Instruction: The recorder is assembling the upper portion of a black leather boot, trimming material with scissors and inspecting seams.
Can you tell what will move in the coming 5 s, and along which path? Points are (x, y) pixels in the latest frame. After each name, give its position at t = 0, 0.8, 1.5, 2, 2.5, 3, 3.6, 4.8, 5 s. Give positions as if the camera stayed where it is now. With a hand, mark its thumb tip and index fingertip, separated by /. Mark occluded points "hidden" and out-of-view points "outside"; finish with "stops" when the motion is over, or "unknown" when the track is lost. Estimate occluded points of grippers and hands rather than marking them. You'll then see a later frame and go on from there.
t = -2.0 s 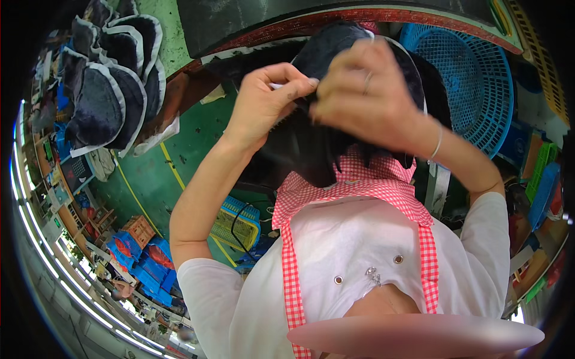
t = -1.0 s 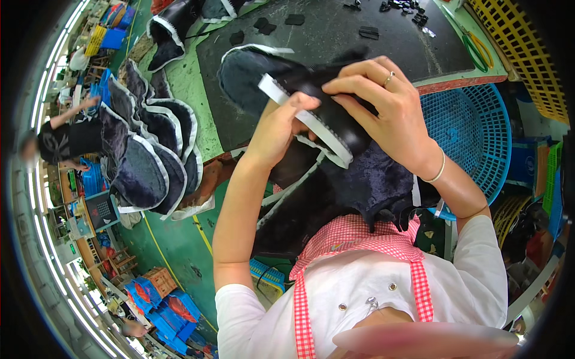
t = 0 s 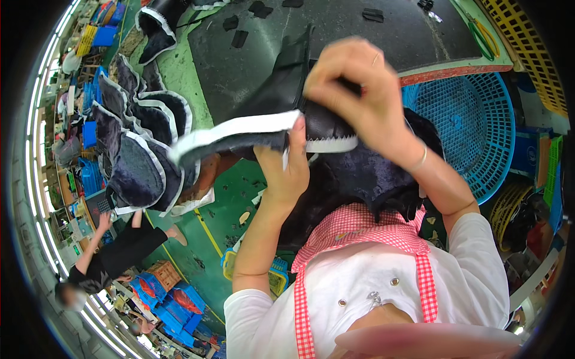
black leather boot upper: (274, 106) (283, 121) (260, 68) (261, 81) (269, 96) (270, 151) (205, 89) (146, 25) (174, 1)
green and yellow scissors: (481, 36) (481, 36) (481, 33) (479, 31) (449, 44) (375, 84) (457, 35) hidden hidden
left hand: (310, 136)/(306, 129) (283, 169)/(278, 138) (238, 63)/(226, 34) (222, 57)/(232, 60) (253, 67)/(243, 51) (272, 117)/(259, 83) (197, 71)/(158, 55) (156, 13)/(146, 27) outside/(168, 9)
right hand: (313, 92)/(324, 86) (332, 86)/(342, 67) (487, 41)/(487, 29) (491, 43)/(492, 31) (442, 46)/(441, 28) (381, 124)/(385, 71) (443, 30)/(450, 30) outside outside

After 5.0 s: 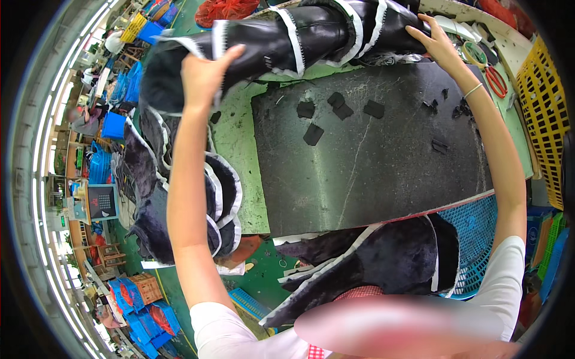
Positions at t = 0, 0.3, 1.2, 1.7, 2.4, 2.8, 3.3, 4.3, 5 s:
black leather boot upper: (238, 52) (281, 52) (245, 118) stops
black leather boot upper: (382, 263) (382, 263) (359, 270) (386, 262) (386, 265) (373, 271) (378, 278) (390, 262) (375, 277)
small black zipper slider: hidden hidden hidden (473, 121) (435, 205) (390, 273) (384, 270) hidden hidden
left hand: (241, 49)/(227, 57) (242, 37)/(261, 35) (277, 293)/(283, 271) (337, 251)/(337, 251) (335, 283)/(337, 270) (361, 276)/(359, 273) (380, 273)/(377, 271) (385, 259)/(380, 259) (369, 274)/(367, 271)
right hand: (410, 27)/(419, 15) (395, 32)/(410, 16) (393, 260)/(386, 249) (476, 125)/(480, 120) (446, 205)/(433, 200) (397, 273)/(385, 267) (392, 269)/(394, 261) (428, 274)/(429, 271) (393, 283)/(394, 279)

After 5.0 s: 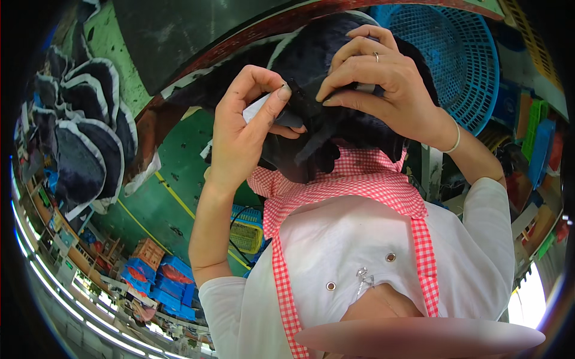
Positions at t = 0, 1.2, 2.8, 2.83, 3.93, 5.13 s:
black leather boot upper: (314, 108) (300, 116) (134, 52) (131, 32) (145, 16) (162, 43)
small black zipper slider: hidden hidden (91, 41) (90, 30) (168, 16) outside
left hand: (287, 90)/(285, 90) (287, 111)/(294, 97) unknown
right hand: (337, 101)/(333, 92) (315, 110)/(316, 87) (384, 86)/(399, 91) (389, 51)/(397, 53) outside outside

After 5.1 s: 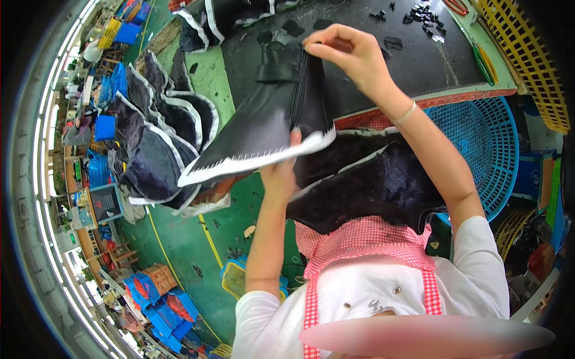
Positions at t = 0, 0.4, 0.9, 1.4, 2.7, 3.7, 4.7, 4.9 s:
black leather boot upper: (274, 117) (262, 139) (275, 95) (265, 112) (321, 168) (356, 215) stops
small black zipper slider: (304, 46) (305, 100) (338, 65) (296, 140) hidden hidden hidden hidden
left hand: (294, 144)/(279, 123) (259, 169)/(265, 118) (265, 152)/(255, 104) (263, 94)/(256, 71) (312, 175)/(309, 114) (358, 207)/(358, 189) (351, 189)/(354, 191) (355, 192)/(355, 195)
right hand: (310, 54)/(313, 51) (318, 106)/(322, 67) (335, 80)/(350, 66) (365, 68)/(365, 51) (333, 131)/(324, 113) (373, 222)/(368, 220) (367, 208)/(367, 202) (367, 208)/(367, 202)

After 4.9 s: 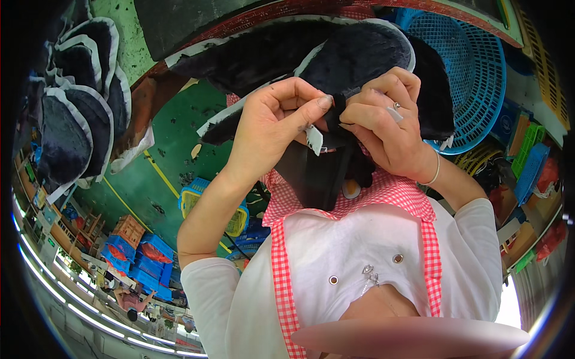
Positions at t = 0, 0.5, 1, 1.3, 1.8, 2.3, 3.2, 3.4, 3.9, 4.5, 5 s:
left hand: (326, 102)/(325, 105) (327, 99)/(328, 104) (328, 101)/(329, 104) (328, 102)/(330, 104) (327, 99)/(330, 103) (324, 110)/(329, 98) (333, 120)/(332, 103) (333, 110)/(332, 103) (333, 99)/(328, 106) (326, 95)/(324, 96) (320, 80)/(331, 65)
right hand: (345, 125)/(347, 118) (343, 124)/(343, 114) (343, 121)/(341, 108) (343, 120)/(341, 107) (341, 116)/(339, 103) (357, 119)/(348, 92) (361, 116)/(357, 91) (361, 117)/(356, 96) (354, 131)/(346, 119) (355, 142)/(354, 132) (357, 138)/(357, 127)

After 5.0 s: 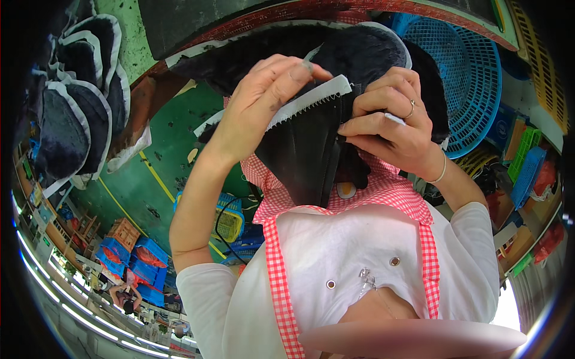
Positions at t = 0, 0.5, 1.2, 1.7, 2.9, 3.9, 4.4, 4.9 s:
black leather boot upper: (319, 135) (326, 117) outside outside (234, 26) (204, 9) outside outside
green and yellow scissors: (498, 15) (498, 15) (498, 15) (498, 15) (498, 15) (498, 15) (498, 15) outside
small black zipper slider: hidden hidden outside outside hidden outside outside (229, 8)
left hand: (314, 80)/(325, 68) outside outside (266, 34)/(258, 28) (242, 72)/(235, 37) (241, 49)/outside unknown
right hand: (351, 139)/(351, 127) (405, 113)/(427, 76) outside outside unknown

